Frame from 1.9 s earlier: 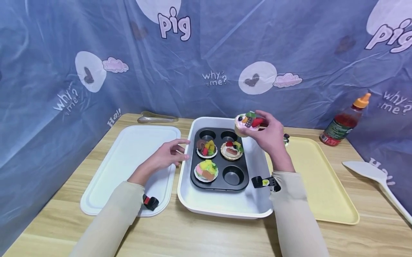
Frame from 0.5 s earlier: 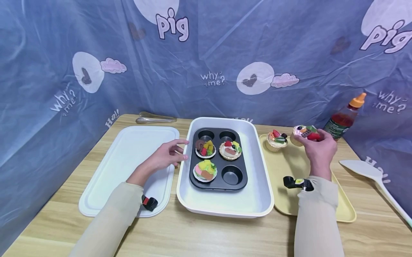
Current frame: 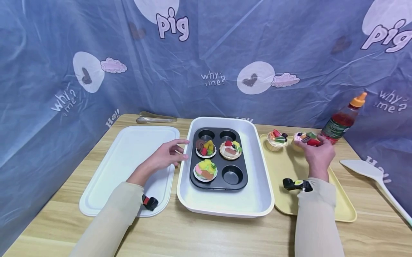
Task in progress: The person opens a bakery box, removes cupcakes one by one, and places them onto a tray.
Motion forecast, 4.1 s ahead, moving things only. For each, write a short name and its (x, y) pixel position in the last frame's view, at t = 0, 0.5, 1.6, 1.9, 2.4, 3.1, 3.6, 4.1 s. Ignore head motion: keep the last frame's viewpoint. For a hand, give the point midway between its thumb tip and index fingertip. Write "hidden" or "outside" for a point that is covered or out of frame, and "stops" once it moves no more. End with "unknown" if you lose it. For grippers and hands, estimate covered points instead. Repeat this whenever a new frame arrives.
right hand: (315, 138) (313, 141) (315, 141) (317, 138) (327, 121) (282, 106) (233, 117) (214, 127)

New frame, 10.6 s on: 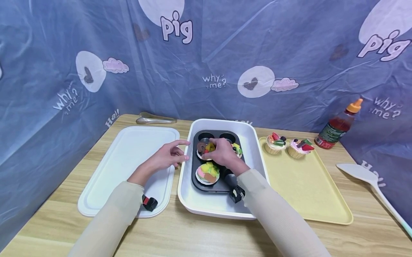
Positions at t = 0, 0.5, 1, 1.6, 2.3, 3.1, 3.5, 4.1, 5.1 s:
chocolate cupcake with fruit topping: (207, 149) (207, 149) (207, 149) (208, 150) (207, 149) (221, 146) (224, 146) (262, 138) (285, 155)
right hand: (208, 148) (209, 149) (209, 149) (209, 150) (211, 145) (225, 142) (227, 142) (268, 134) (291, 152)

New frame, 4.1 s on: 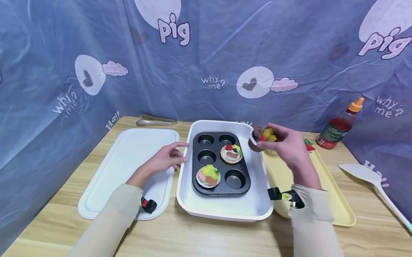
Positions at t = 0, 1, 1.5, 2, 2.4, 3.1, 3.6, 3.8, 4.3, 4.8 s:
chocolate cupcake with fruit topping: (261, 138) (285, 156) (280, 163) stops
right hand: (267, 134) (290, 152) (285, 161) (284, 164) (284, 164) (283, 135) (246, 134) (237, 139) (236, 145) (233, 150)

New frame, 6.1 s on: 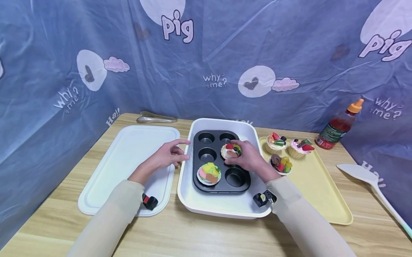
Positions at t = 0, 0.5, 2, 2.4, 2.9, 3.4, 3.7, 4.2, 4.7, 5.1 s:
cream-frosted cupcake with strawberry: (231, 151) (231, 152) (231, 152) (232, 153) (234, 151) (235, 149) (235, 149) (235, 150) (237, 148) (241, 145)
right hand: (232, 152) (232, 149) (234, 151) (235, 150) (237, 149) (239, 147) (239, 146) (239, 147) (240, 146) (245, 143)

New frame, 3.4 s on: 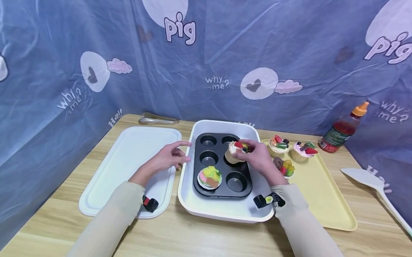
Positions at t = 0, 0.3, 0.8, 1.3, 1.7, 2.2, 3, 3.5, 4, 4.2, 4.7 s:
cream-frosted cupcake with strawberry: (236, 151) (237, 151) (237, 151) (240, 150) (244, 148) (266, 143) (314, 154) (314, 165) (310, 170) (310, 172) (309, 174)
right hand: (241, 149) (241, 148) (240, 149) (242, 148) (247, 145) (269, 139) (318, 151) (317, 164) (313, 167) stops

